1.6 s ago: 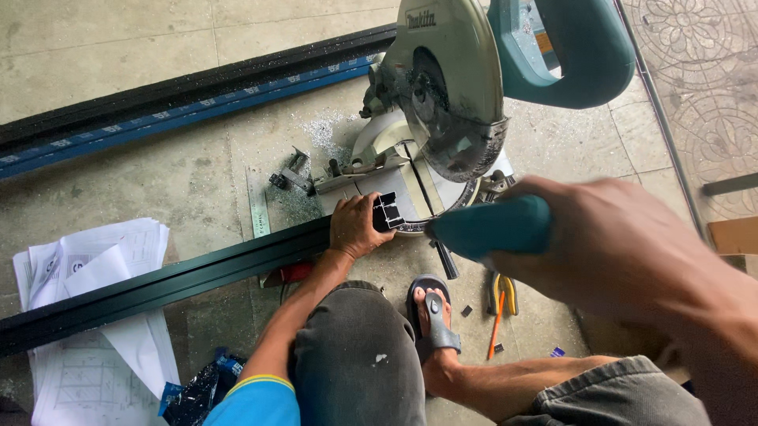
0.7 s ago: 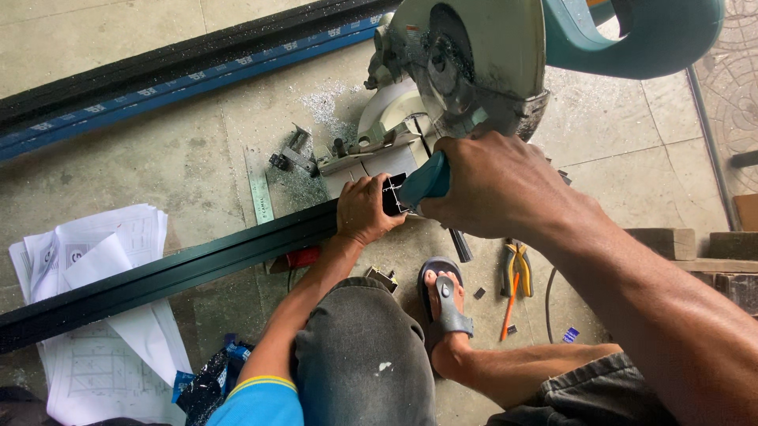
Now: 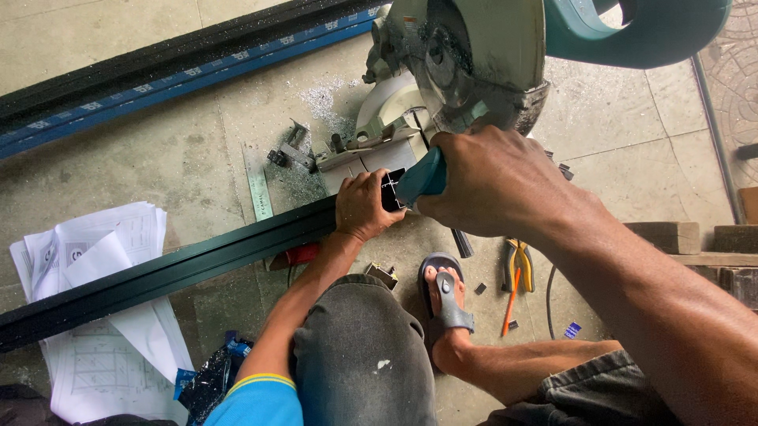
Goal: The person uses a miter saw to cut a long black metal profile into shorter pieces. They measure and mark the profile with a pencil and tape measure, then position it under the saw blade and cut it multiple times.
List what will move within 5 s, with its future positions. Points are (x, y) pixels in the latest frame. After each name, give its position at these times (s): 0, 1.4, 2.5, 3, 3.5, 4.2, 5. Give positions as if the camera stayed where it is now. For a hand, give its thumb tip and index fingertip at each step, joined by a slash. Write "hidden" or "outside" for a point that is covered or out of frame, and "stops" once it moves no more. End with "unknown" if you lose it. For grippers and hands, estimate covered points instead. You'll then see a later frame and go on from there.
teal electric drill: (425, 178) (411, 188) (411, 188) (409, 191) (416, 179) (432, 147) (421, 152)
long black metal profile: (184, 267) (188, 268) (191, 265) (189, 265) (188, 262) (199, 261) (197, 263)
right hand: (420, 204)/(438, 175) (402, 213)/(429, 183) (399, 214)/(429, 185) (401, 211)/(428, 190) (402, 222)/(434, 182) (452, 168)/(461, 159) (441, 172)/(447, 164)

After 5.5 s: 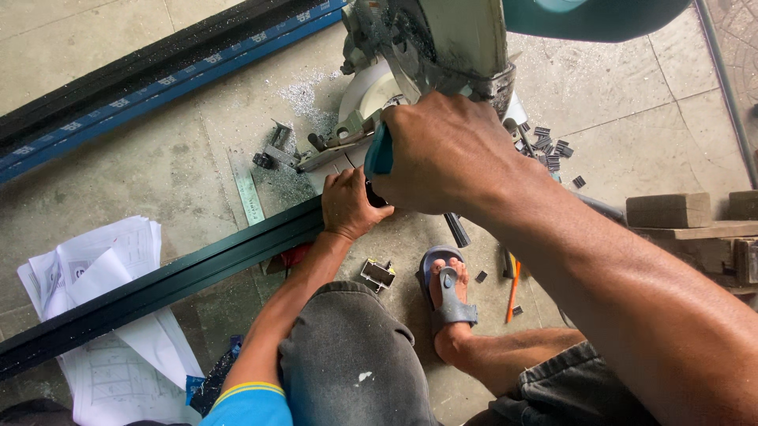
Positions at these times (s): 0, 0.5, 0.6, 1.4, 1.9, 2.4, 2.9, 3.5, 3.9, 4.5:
teal electric drill: (380, 151) (369, 157) (369, 158) (366, 158) (366, 159) (369, 159) (366, 154) (387, 160) (371, 166) (367, 168)
short metal profile offcut: (373, 194) (375, 195) (377, 194) (380, 194) (381, 194) (380, 195) (381, 192) (373, 242) stops
left hand: (390, 209)/(367, 172) (394, 208)/(367, 172) (395, 205)/(367, 171) (395, 204)/(368, 170) (394, 203)/(368, 171) (394, 204)/(368, 171) (395, 204)/(367, 169) (371, 270)/(371, 212) (312, 241)/(278, 210) (312, 238)/(278, 210)
right hand: (398, 175)/(414, 162) (363, 187)/(388, 158) (360, 187)/(386, 157) (360, 191)/(380, 145) (358, 188)/(380, 148) (353, 188)/(385, 143) (366, 189)/(387, 158) (381, 192)/(408, 154) (363, 202)/(386, 154) (351, 191)/(384, 143)

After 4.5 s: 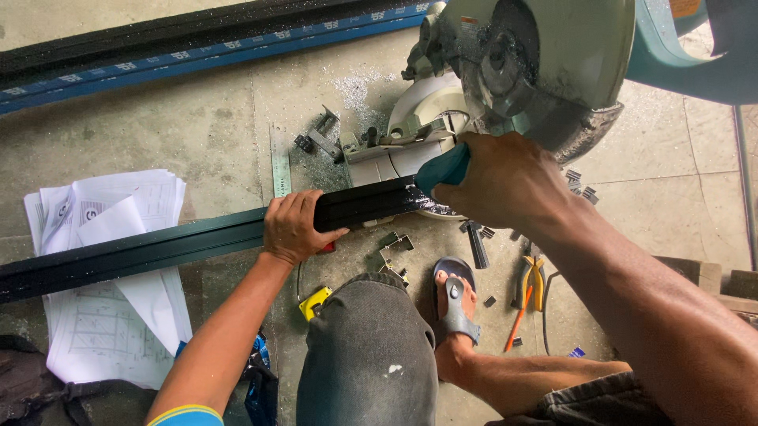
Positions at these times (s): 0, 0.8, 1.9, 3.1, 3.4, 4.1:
teal electric drill: (445, 170) (451, 162) (464, 187) (668, 304) (618, 285) (614, 277)
long black metal profile: (211, 238) (200, 241) (217, 239) (296, 222) (267, 228) (321, 217)
left hand: (347, 229)/(320, 194) (344, 228)/(320, 195) (348, 226)/(319, 194) (271, 253)/(255, 197) (251, 256)/(236, 207) (314, 243)/(300, 189)
right hand: (429, 189)/(464, 151) (440, 168)/(481, 133) (448, 204)/(481, 172) (700, 308)/(686, 304) (642, 297)/(619, 285) (618, 298)/(613, 314)

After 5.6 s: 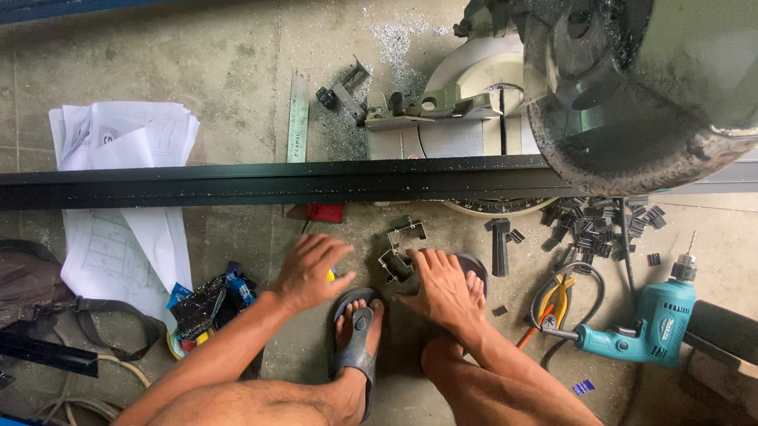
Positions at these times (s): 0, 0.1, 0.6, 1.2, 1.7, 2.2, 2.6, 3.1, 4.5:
short profile offcut with yellow tape: (397, 265) (396, 265) (406, 267) (417, 196) (412, 178) stops
left hand: (351, 270)/(351, 249) (364, 295)/(366, 268) (416, 292)/(401, 249) (426, 223)/(414, 238) (391, 171)/(394, 166) (399, 177)/(398, 164) (400, 175)/(398, 164) (399, 172)/(393, 171) (405, 173)/(397, 167)
right hand: (402, 299)/(408, 254) (400, 292)/(409, 260) (420, 271)/(415, 250) (444, 200)/(438, 188) (435, 172)/(433, 164) (416, 285)/(414, 274) (418, 286)/(418, 274) (415, 286)/(417, 269) (514, 343)/(522, 346)

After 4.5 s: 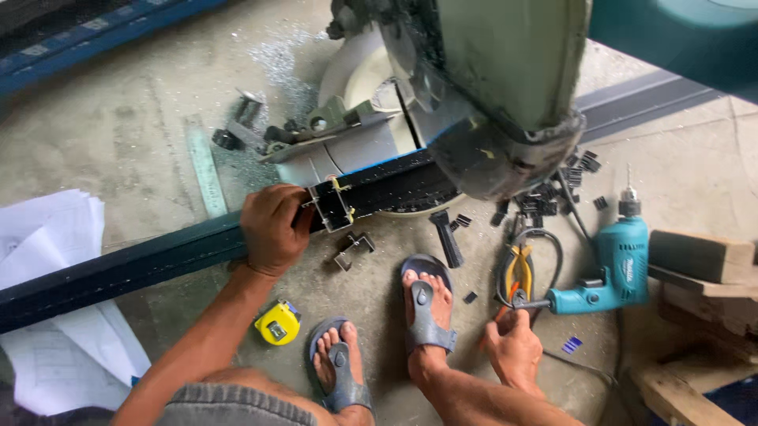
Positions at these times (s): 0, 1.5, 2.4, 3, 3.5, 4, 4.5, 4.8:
orange pencil: (507, 308) hidden (258, 170) hidden hidden hidden hidden hidden
right hand: (493, 326)/(502, 326) (430, 234)/(411, 213) (369, 197)/(363, 191) (372, 198)/(367, 195) stops

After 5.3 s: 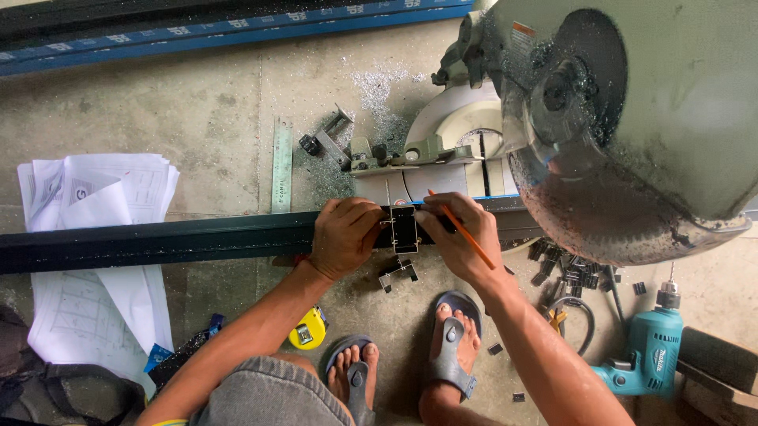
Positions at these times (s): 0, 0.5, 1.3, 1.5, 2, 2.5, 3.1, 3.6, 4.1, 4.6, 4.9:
long black metal profile: (383, 230) (383, 230) (383, 230) (383, 230) (383, 230) (383, 230) (383, 230) (383, 230) (383, 230) (367, 220) (381, 198)
short profile offcut with yellow tape: (404, 230) (402, 229) (404, 229) (405, 230) (405, 230) (406, 229) (405, 230) (406, 234) (362, 322) (358, 314) (358, 314)
orange pencil: (462, 230) (455, 229) (455, 232) (454, 234) (375, 292) (371, 274) (372, 272) (394, 299) (407, 339) (403, 344) (403, 344)
left hand: (382, 218)/(382, 217) (370, 222)/(378, 204) (398, 225)/(401, 203) (398, 224)/(401, 206) (398, 226)/(400, 204) (399, 224)/(401, 204) (399, 226)/(401, 205) (400, 229)/(401, 207) (358, 327)/(359, 302) (303, 265)/(281, 209) (371, 239)/(340, 172)
right hand: (420, 214)/(424, 202) (419, 214)/(416, 205) (422, 216)/(418, 207) (423, 217)/(419, 206) (374, 280)/(363, 258) (378, 268)/(368, 242) (373, 264)/(369, 251) (381, 290)/(380, 286) (427, 346)/(408, 321) outside outside

